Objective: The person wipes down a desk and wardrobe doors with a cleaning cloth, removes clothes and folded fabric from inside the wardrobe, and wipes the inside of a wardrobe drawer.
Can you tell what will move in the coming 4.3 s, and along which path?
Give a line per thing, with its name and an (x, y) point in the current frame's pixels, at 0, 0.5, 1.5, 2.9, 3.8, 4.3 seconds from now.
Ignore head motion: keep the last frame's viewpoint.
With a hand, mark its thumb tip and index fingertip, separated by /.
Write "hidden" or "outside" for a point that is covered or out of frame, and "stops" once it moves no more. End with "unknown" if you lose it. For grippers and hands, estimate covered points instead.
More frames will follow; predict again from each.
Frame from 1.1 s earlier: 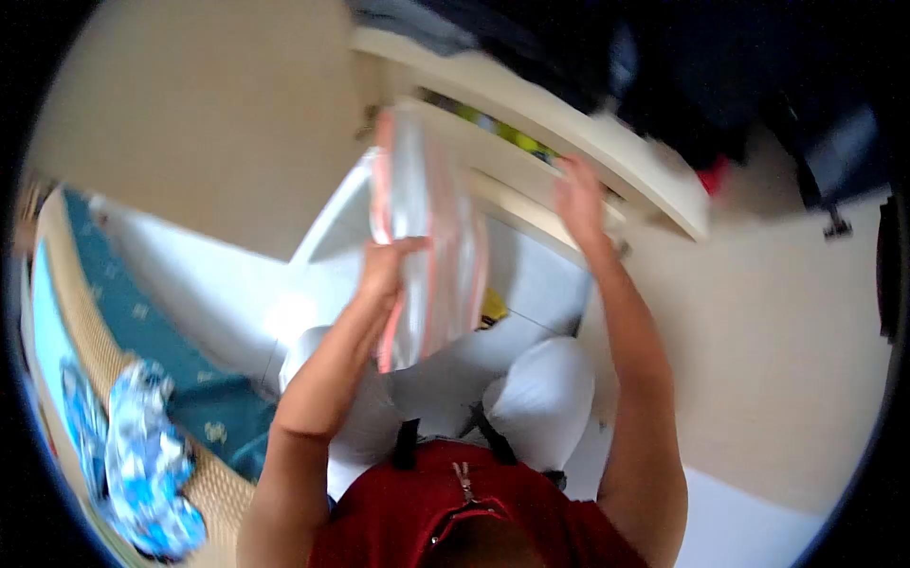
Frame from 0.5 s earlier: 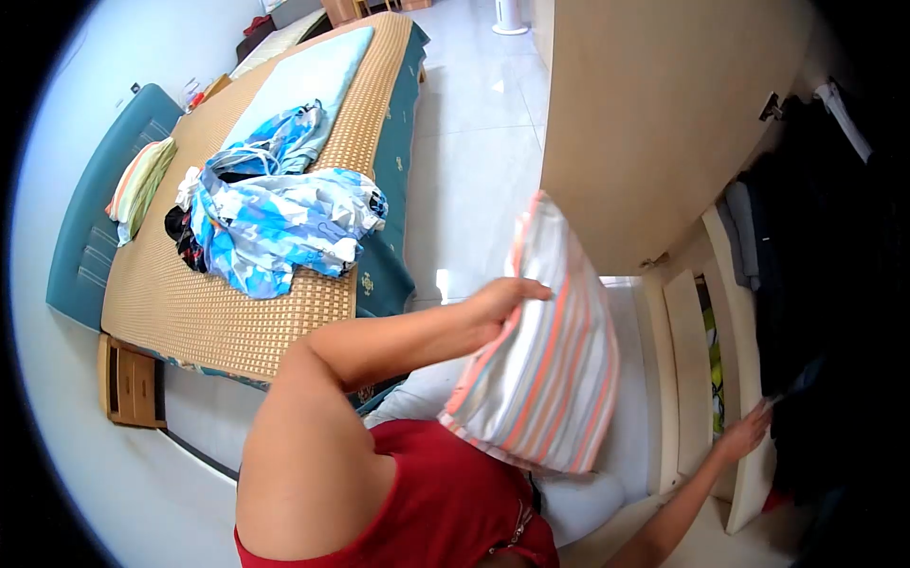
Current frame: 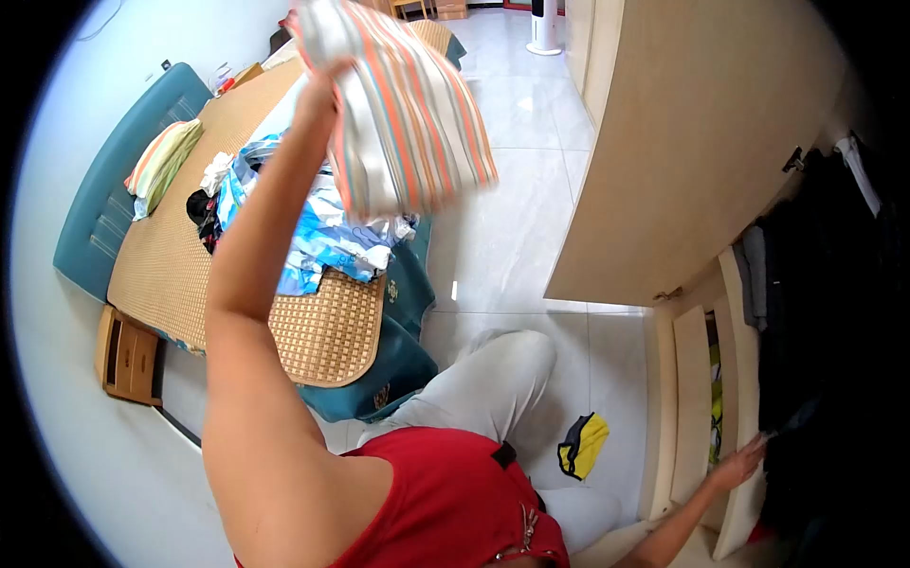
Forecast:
folded orange, gray and white striped fabric: (400, 111) (369, 85) stops
yellow and gray cleaning cloth: (583, 446) (583, 446) (583, 446) (670, 386) (656, 429) (641, 391)
left hand: (350, 58)/(352, 57) (469, 148)/(474, 154) (623, 404)/(623, 398) (607, 428)/(624, 421) (632, 427)/(661, 400) (646, 386)/(648, 381)
right hand: (747, 453)/(764, 432) (744, 454)/(763, 433) (740, 447)/(766, 437) (663, 383)/(666, 373) (661, 442)/(665, 429) (716, 428)/(734, 414)

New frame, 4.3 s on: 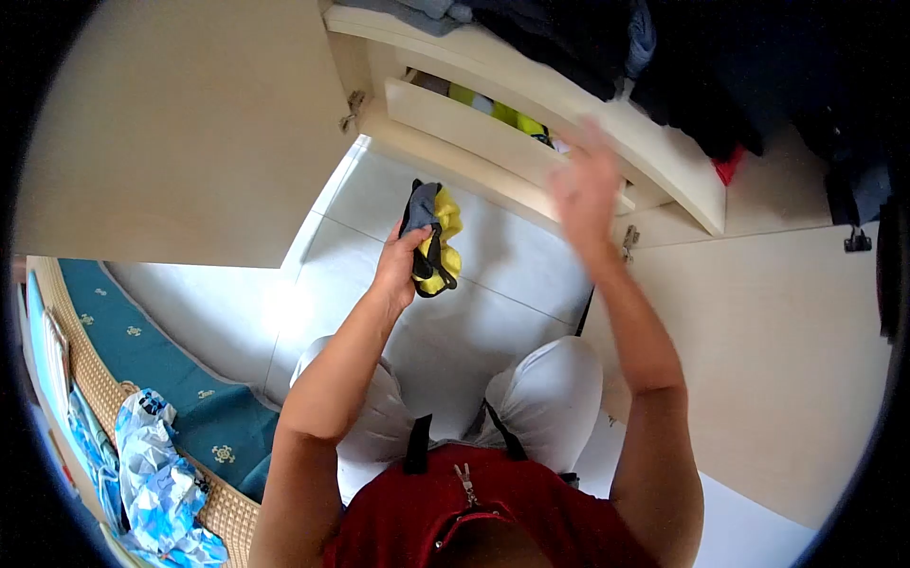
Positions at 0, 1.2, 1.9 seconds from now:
yellow and gray cleaning cloth: (431, 236) (375, 114) (465, 196)
left hand: (427, 228)/(425, 214) (381, 129)/(378, 116) (455, 188)/(450, 182)
right hand: (558, 171)/(560, 135) (646, 112)/(644, 108) (645, 114)/(648, 113)

